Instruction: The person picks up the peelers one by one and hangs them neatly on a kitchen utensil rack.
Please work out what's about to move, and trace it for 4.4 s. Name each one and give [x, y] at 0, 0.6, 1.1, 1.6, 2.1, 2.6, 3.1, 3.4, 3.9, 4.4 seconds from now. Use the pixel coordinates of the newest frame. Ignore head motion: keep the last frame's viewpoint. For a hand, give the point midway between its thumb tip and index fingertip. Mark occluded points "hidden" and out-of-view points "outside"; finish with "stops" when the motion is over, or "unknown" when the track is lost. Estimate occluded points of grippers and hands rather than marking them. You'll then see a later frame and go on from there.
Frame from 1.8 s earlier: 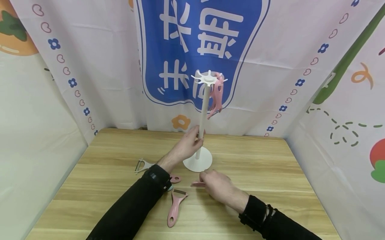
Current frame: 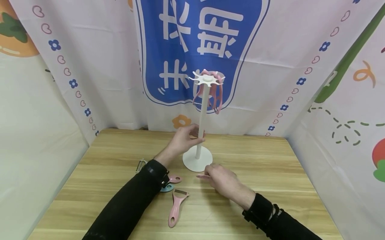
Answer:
pink peeler: [206, 177] [208, 167] [214, 155] [219, 139] [222, 128] [225, 118] [229, 108] [231, 100] [233, 89] [227, 89]
right hand: [199, 178] [205, 169] [209, 155] [215, 140] [220, 130] [225, 121] [229, 112] [232, 105] [233, 93] [227, 92]

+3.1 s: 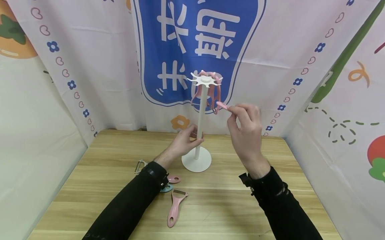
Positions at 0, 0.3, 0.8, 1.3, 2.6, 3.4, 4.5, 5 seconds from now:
pink peeler: [227, 108] [228, 100] [230, 89] [225, 89] [217, 98] [217, 98] [225, 96] [226, 98]
left hand: [197, 137] [197, 136] [197, 137] [197, 137] [197, 136] [196, 147] [203, 146] [202, 146]
right hand: [227, 112] [229, 105] [231, 93] [225, 93] [209, 106] [207, 111] [218, 112] [212, 119]

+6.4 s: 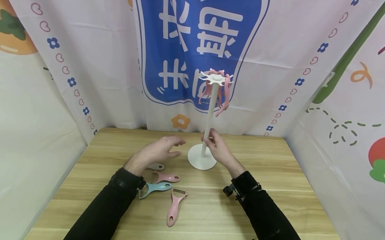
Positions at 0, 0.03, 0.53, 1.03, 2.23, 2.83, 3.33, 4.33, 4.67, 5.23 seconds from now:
white peeler: [153, 167] [153, 167] [153, 167] [153, 167] [153, 165] [160, 155] [168, 143] [174, 120] [176, 113] [177, 98]
left hand: [179, 149] [178, 149] [168, 150] [153, 161] [148, 166] [157, 157] [165, 144] [170, 120] [172, 112] [174, 96]
right hand: [199, 137] [199, 137] [199, 138] [199, 140] [200, 141] [200, 141] [200, 140] [197, 145] stops

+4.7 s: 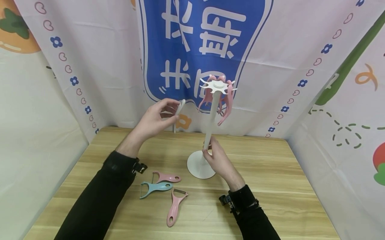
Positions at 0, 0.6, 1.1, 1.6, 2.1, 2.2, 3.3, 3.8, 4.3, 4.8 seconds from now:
white peeler: [178, 113] [179, 98] [184, 89] [191, 87] [196, 91] [196, 92] [198, 95] stops
left hand: [174, 112] [176, 96] [181, 88] [187, 86] [191, 89] [192, 90] [194, 94] [190, 98] [184, 117] [183, 138]

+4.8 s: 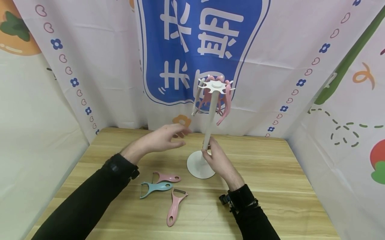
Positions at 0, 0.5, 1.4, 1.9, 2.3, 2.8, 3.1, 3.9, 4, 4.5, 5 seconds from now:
pink peeler: [165, 178] [165, 178] [165, 178] [171, 176] [171, 172] [173, 160] [174, 152] [178, 135] [178, 133] [178, 122] [180, 110]
left hand: [183, 138] [180, 156] [168, 176] [165, 174] [167, 172] [171, 161] [174, 153] [175, 134] [174, 132] [175, 119] [177, 109]

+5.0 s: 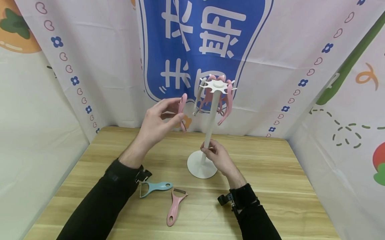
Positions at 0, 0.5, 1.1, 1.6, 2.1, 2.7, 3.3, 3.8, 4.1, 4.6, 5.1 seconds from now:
pink peeler: [181, 110] [187, 103] [192, 100] [195, 101] stops
left hand: [178, 109] [183, 101] [189, 96] [191, 96] [193, 99] [188, 105] [180, 125] [176, 148] [173, 160] [165, 178] [158, 187]

